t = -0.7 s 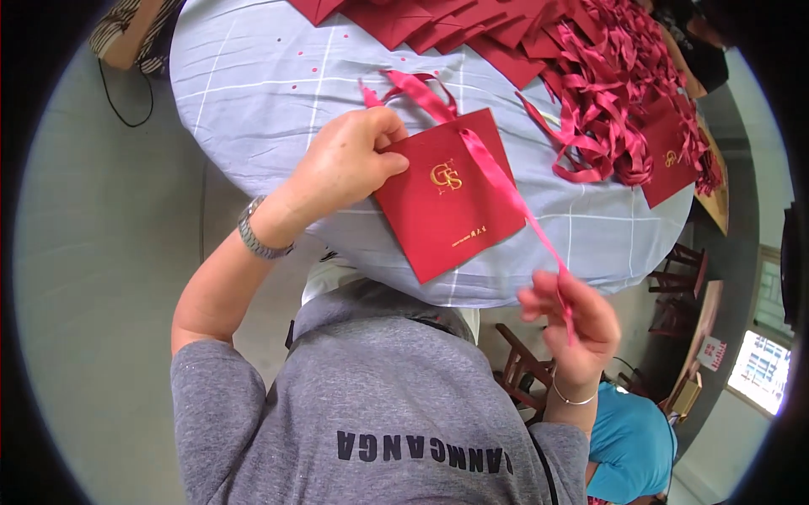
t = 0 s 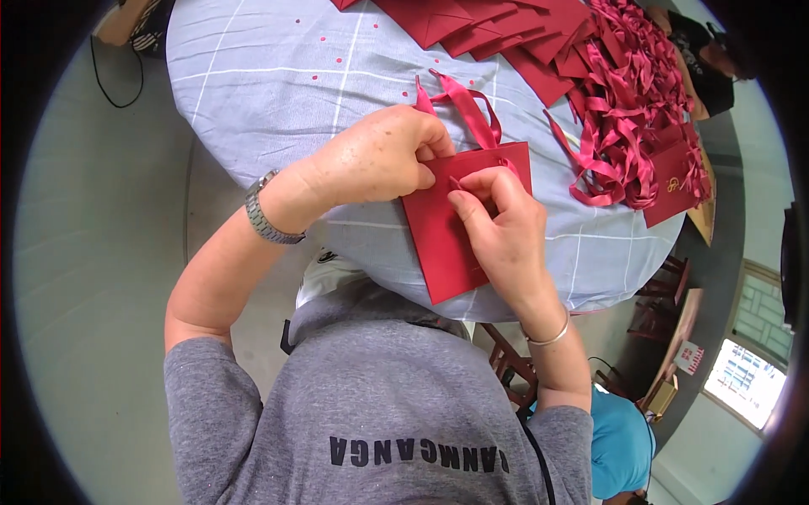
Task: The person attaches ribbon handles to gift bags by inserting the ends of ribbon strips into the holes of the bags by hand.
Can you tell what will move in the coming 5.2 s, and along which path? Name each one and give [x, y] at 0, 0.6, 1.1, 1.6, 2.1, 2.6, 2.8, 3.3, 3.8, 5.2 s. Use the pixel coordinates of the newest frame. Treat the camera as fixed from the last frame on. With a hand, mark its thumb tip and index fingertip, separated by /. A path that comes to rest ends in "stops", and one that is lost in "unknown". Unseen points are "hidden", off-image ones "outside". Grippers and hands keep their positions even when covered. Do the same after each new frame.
pink satin ribbon strip: [503, 168] [496, 170] [478, 168] [473, 165] [474, 164] [474, 166] [476, 166] [475, 170] [514, 165] [501, 166]
left hand: [419, 178]/[438, 159] [423, 143]/[435, 141] [349, 81]/[352, 80] [344, 76]/[344, 77] [343, 72]/[348, 78] [346, 72]/[349, 79] [346, 72]/[351, 79] [340, 71]/[345, 87] [390, 36]/[391, 43] [422, 101]/[420, 98]
right hand: [459, 195]/[465, 184] [436, 186]/[444, 181] [421, 188]/[433, 187] [416, 186]/[425, 180] [417, 187]/[427, 182] [416, 189]/[426, 184] [418, 189]/[428, 185] [419, 193]/[427, 187] [447, 183]/[452, 177] [459, 180]/[460, 179]

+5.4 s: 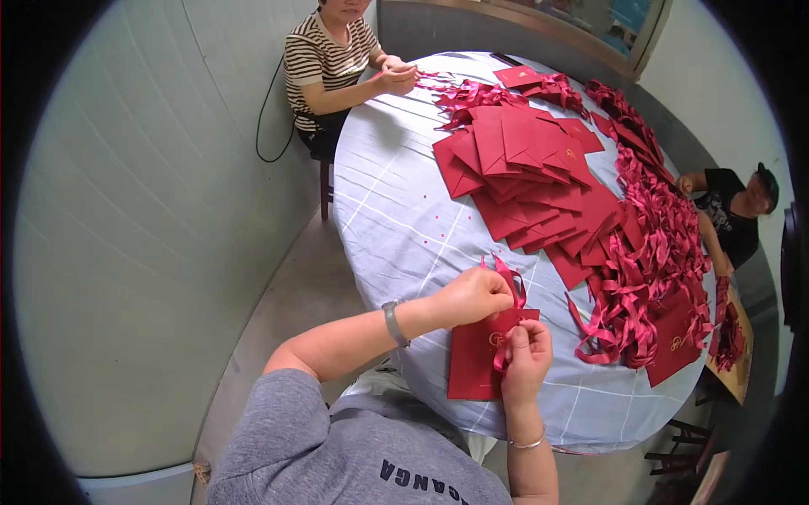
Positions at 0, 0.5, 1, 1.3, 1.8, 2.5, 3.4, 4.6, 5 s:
pink satin ribbon strip: [501, 357] [502, 352] [504, 361] [501, 349] [493, 368] [509, 324] [510, 327] [506, 321] [507, 316]
left hand: [507, 297]/[501, 298] [510, 238]/[509, 246] [507, 294]/[508, 291] [467, 308]/[473, 296] [462, 326]/[465, 316] [459, 325]/[461, 324] [460, 320]/[459, 317] [450, 311]/[453, 305] [456, 308]/[454, 304]
right hand: [516, 327]/[517, 325] [517, 319]/[517, 318] [521, 329]/[520, 327] [527, 318]/[526, 314] [500, 331]/[503, 327] [485, 336]/[488, 332] [470, 334]/[473, 332] [466, 328]/[470, 329] [467, 322]/[470, 322]

